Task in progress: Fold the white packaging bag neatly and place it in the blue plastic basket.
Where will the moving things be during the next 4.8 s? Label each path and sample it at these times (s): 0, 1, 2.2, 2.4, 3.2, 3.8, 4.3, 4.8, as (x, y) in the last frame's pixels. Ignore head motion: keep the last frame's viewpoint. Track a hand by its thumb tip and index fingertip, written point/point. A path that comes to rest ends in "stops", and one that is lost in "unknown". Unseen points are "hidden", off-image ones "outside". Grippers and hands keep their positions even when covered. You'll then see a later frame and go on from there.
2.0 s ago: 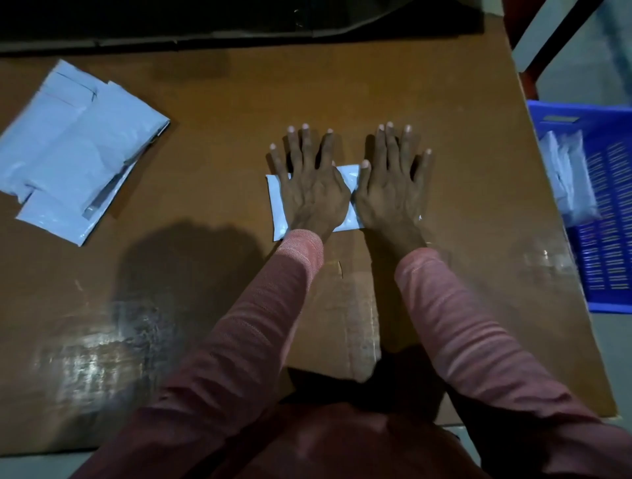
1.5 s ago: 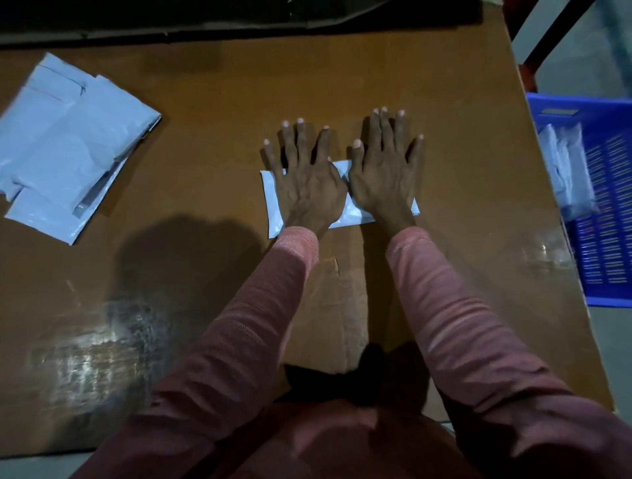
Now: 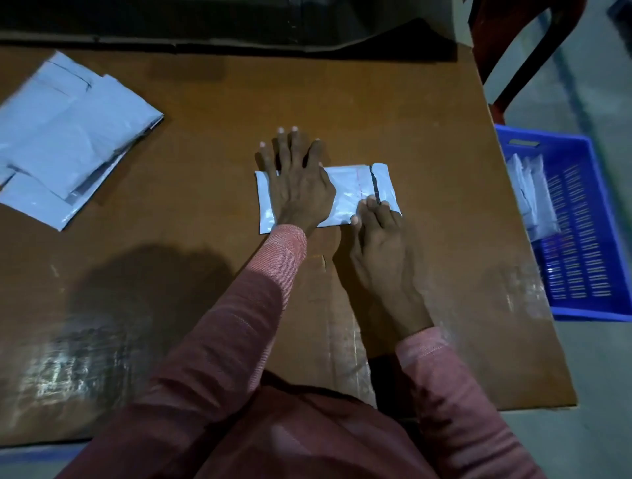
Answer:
left hand: (318, 170)/(314, 145) (314, 210)/(319, 183) (305, 238)/(314, 206) (304, 250)/(315, 211) (290, 215)/(287, 182) (288, 216)/(288, 182) (287, 218)/(267, 175) (289, 216)/(267, 182)
right hand: (361, 217)/(367, 205) (363, 199)/(364, 207) (347, 233)/(343, 233) (349, 229)/(347, 228) (332, 226)/(334, 236) (311, 205)/(310, 170) (318, 207)/(319, 193) (301, 204)/(296, 195)

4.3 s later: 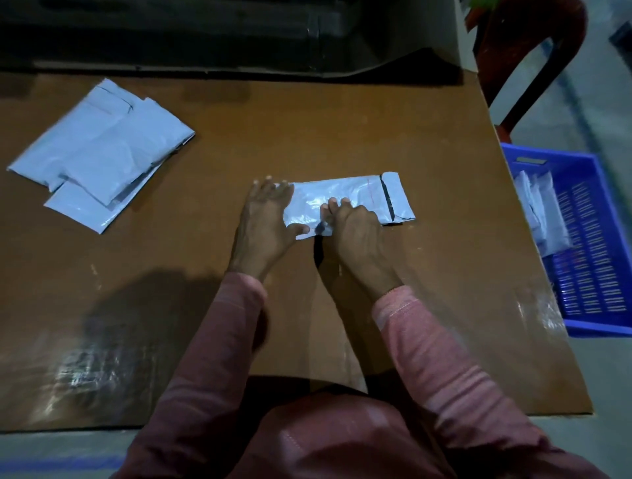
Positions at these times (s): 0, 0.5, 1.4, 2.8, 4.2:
white packaging bag with black seal line: (345, 204) (344, 205) (345, 205) (344, 207) (565, 248)
left hand: (305, 225)/(287, 185) (307, 223)/(286, 193) (303, 228)/(305, 189) (330, 193)/(322, 173) (524, 210)/(545, 203)
right hand: (334, 215)/(335, 202) (319, 212)/(314, 204) (303, 218)/(305, 194) (348, 189)/(351, 167) (580, 263)/(589, 250)

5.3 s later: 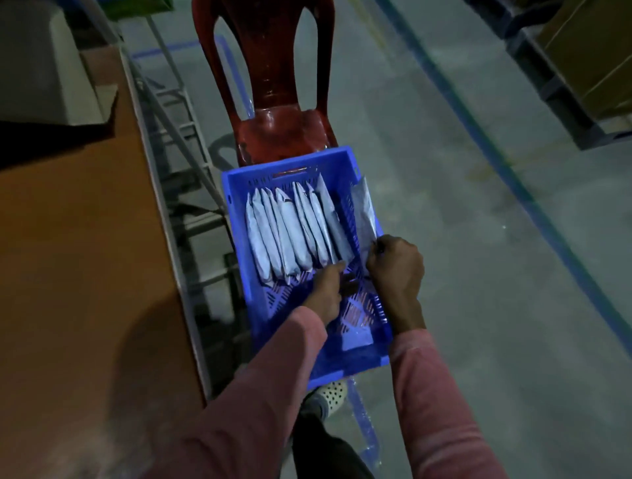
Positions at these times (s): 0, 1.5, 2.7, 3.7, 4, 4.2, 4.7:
white packaging bag with black seal line: (365, 222) (328, 208) (331, 213) (323, 224) stops
left hand: (344, 267)/(348, 270) (330, 267)/(339, 257) (325, 279)/(319, 257) (91, 350)/(82, 324) outside outside outside
right hand: (378, 248)/(380, 255) (338, 225)/(339, 222) (326, 228)/(331, 229) (139, 328)/(141, 297) outside outside outside

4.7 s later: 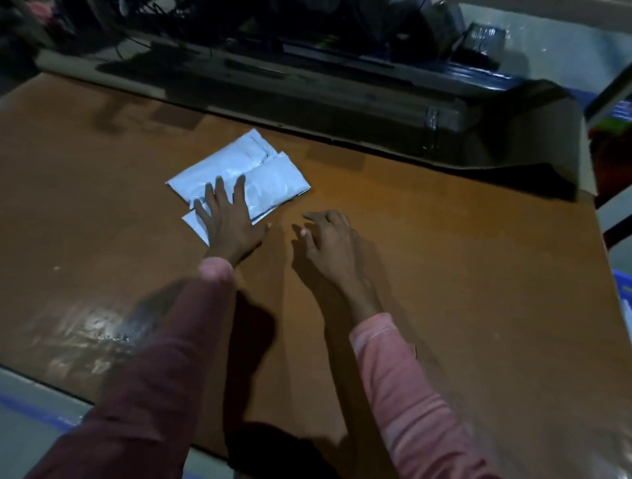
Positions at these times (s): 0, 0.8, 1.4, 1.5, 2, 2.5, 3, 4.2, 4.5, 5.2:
white packaging bag: (262, 190) (386, 307) (386, 309) (386, 310) (385, 309) (386, 309) (383, 299) (387, 300) (388, 301) (384, 297)
left hand: (270, 227)/(241, 182) (357, 316)/(375, 278) (377, 339)/(376, 300) (376, 340)/(376, 302) (374, 339)/(375, 305) (369, 329)/(371, 303) (374, 306)/(377, 292) (379, 332)/(379, 295) (380, 319)/(375, 290) (377, 315)/(380, 281)
right hand: (306, 232)/(307, 216) (425, 303)/(430, 283) (406, 347)/(406, 308) (400, 339)/(399, 308) (396, 338)/(394, 311) (403, 329)/(402, 309) (400, 311)/(404, 287) (396, 323)/(405, 293) (402, 316)/(413, 290) (393, 315)/(402, 288)

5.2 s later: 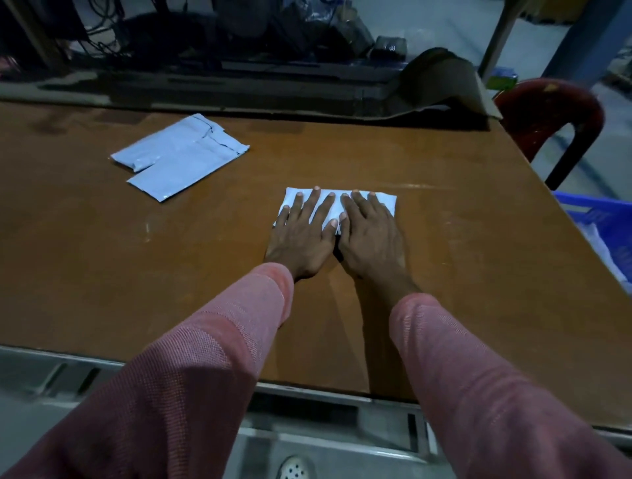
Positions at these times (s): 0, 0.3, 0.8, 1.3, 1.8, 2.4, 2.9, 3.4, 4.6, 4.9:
left hand: (331, 220)/(329, 193) (335, 219)/(335, 191) (328, 216)/(326, 190) (330, 212)/(329, 184) (331, 213)/(328, 190) (331, 213)/(328, 187) (329, 216)/(326, 187) (305, 239)/(294, 222) (331, 228)/(340, 210) (338, 214)/(339, 210)
right hand: (346, 215)/(350, 194) (348, 214)/(356, 193) (349, 214)/(361, 194) (346, 212)/(357, 186) (345, 215)/(356, 194) (346, 214)/(364, 192) (348, 217)/(357, 200) (333, 230)/(332, 218) (353, 229)/(362, 210) (369, 212)/(370, 209)

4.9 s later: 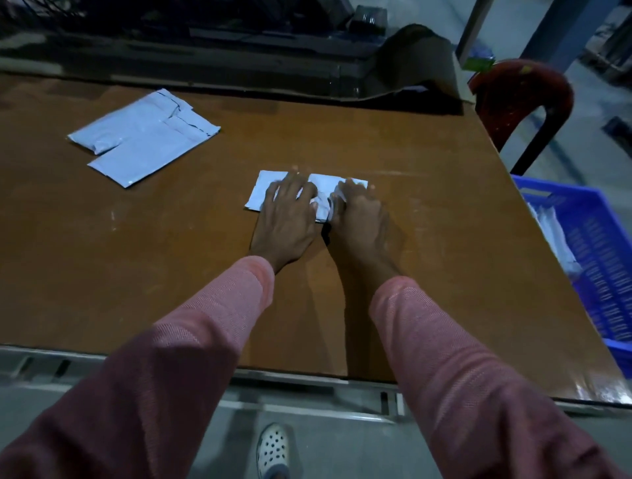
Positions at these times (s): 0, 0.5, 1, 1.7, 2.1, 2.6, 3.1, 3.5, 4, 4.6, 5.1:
left hand: (310, 203)/(312, 198) (314, 206)/(321, 182) (312, 204)/(319, 180) (294, 197)/(299, 176) (313, 220)/(325, 207) (310, 205)/(326, 183) (311, 186)/(313, 182) (290, 197)/(294, 182) (277, 219)/(283, 216) (269, 200)/(277, 179) (275, 196)/(279, 168)
right hand: (340, 201)/(342, 198) (333, 194)/(344, 179) (331, 197)/(338, 180) (339, 208)/(346, 194) (336, 242)/(333, 219) (345, 195)/(342, 190) (338, 198)/(339, 188) (319, 194)/(318, 183) (312, 228)/(307, 214) (307, 195)/(306, 185) (308, 185)/(302, 174)

